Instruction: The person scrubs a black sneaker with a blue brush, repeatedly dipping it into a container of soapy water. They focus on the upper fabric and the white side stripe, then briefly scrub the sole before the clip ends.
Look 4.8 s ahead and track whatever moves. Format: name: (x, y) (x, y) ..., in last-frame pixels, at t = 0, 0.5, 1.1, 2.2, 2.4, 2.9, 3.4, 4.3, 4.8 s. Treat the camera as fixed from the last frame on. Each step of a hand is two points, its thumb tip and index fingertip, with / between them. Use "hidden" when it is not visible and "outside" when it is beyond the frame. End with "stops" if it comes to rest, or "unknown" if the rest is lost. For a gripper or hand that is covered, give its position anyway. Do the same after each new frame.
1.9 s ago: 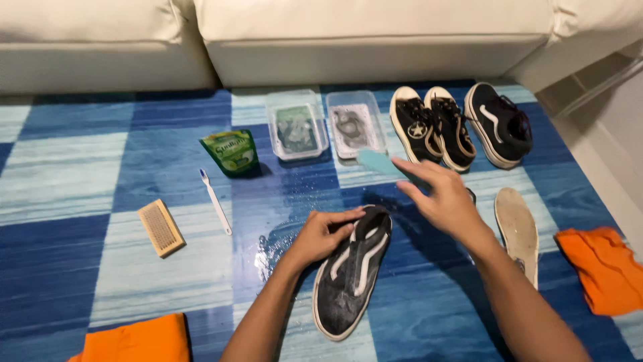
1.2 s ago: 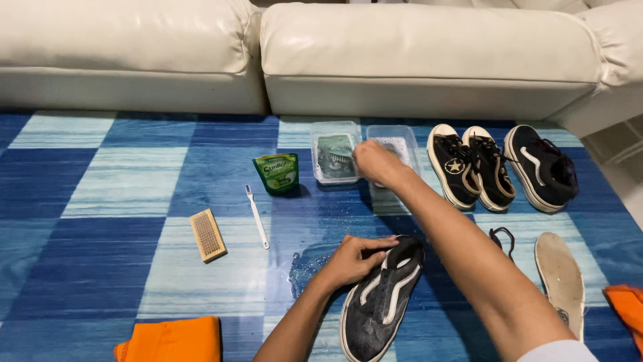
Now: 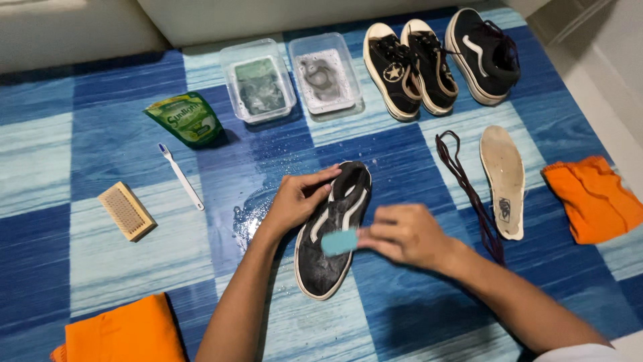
blue scrub brush: (350, 240) (351, 209) (348, 214) (333, 274) (339, 292) (354, 283) (365, 258) (379, 189) (353, 225)
left hand: (331, 187)/(341, 171) (330, 187)/(341, 171) (329, 188)/(341, 171) (328, 190)/(339, 171) (327, 190)/(338, 171) (328, 188)/(340, 171) (331, 190)/(344, 172) (349, 199)/(340, 204) (341, 196)/(332, 214)
right hand: (362, 247)/(370, 243) (364, 215)/(356, 205) (362, 234)/(352, 225) (343, 291)/(333, 269) (351, 304)/(341, 283) (363, 288)/(356, 282) (376, 258)/(368, 249) (380, 185)/(394, 173) (350, 229)/(360, 208)

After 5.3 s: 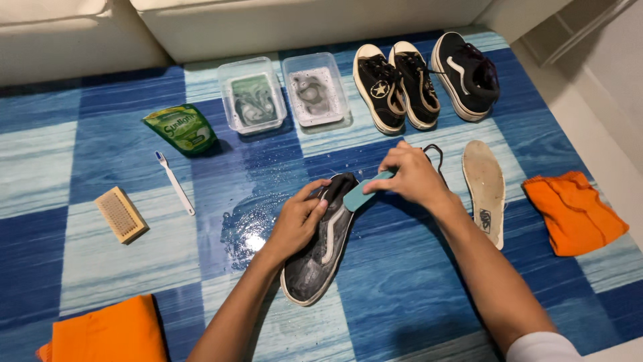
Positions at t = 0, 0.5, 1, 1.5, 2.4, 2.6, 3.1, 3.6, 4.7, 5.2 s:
blue scrub brush: (366, 191) (341, 223) (359, 199) (377, 186) (298, 98) (269, 98) (279, 95) (324, 176) (318, 196) (327, 205)
black unlaced sneaker with white stripe: (320, 241) (317, 243) (321, 245) (321, 245) (309, 249) (300, 249) (298, 248) (291, 247) (282, 251) (280, 252)
left hand: (325, 203)/(316, 222) (327, 202)/(318, 222) (328, 208)/(319, 228) (329, 207)/(319, 228) (316, 222)/(306, 216) (340, 222)/(319, 214) (331, 198)/(327, 208) (294, 186)/(312, 195) (304, 205)/(305, 197) (303, 205)/(301, 202)
right hand: (364, 191)/(382, 176) (340, 227)/(356, 206) (358, 201)/(375, 185) (377, 186)/(395, 174) (314, 115)/(312, 100) (285, 105)/(284, 98) (299, 91)/(296, 101) (354, 161)/(349, 176) (329, 203)/(313, 192) (340, 214)/(326, 204)

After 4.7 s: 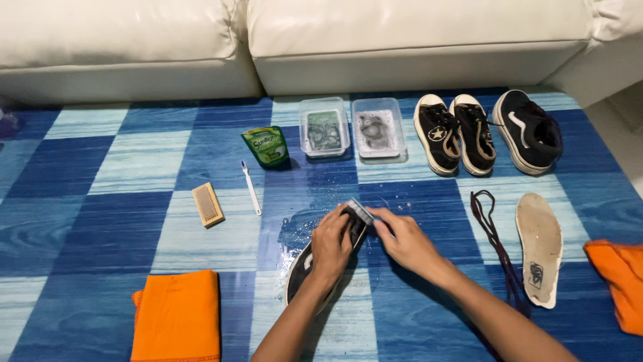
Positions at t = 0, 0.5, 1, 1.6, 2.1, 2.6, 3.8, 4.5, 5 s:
blue scrub brush: (366, 215) (372, 225) (373, 230) (364, 220) (362, 203) (364, 212) (355, 140) (338, 133) (344, 127)
black unlaced sneaker with white stripe: (325, 259) (324, 260) (325, 263) (324, 264) (326, 262) (324, 263) (327, 260) (305, 244) (289, 247)
left hand: (352, 223)/(353, 216) (351, 222)/(349, 219) (346, 221)/(349, 217) (351, 226)/(350, 221) (352, 226)/(351, 221) (357, 224)/(352, 219) (341, 267)/(332, 244) (288, 287)/(286, 268) (241, 268)/(275, 263)
right hand: (374, 223)/(362, 211) (383, 235)/(371, 225) (381, 242)/(373, 225) (374, 233)/(363, 218) (373, 218)/(364, 204) (374, 222)/(363, 205) (365, 151)/(361, 137) (346, 135)/(341, 130) (354, 132)/(348, 136)

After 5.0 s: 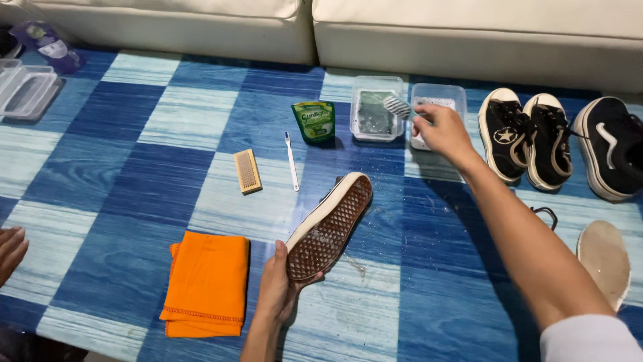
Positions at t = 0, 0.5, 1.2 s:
blue scrub brush: (406, 111) (415, 151) (391, 114)
black unlaced sneaker with white stripe: (328, 227) (339, 231) (359, 252)
left hand: (280, 240)/(309, 240) (304, 246)/(321, 241) (352, 306)/(348, 276)
right hand: (416, 118)/(408, 121) (423, 160)/(418, 151) (394, 127)/(395, 116)

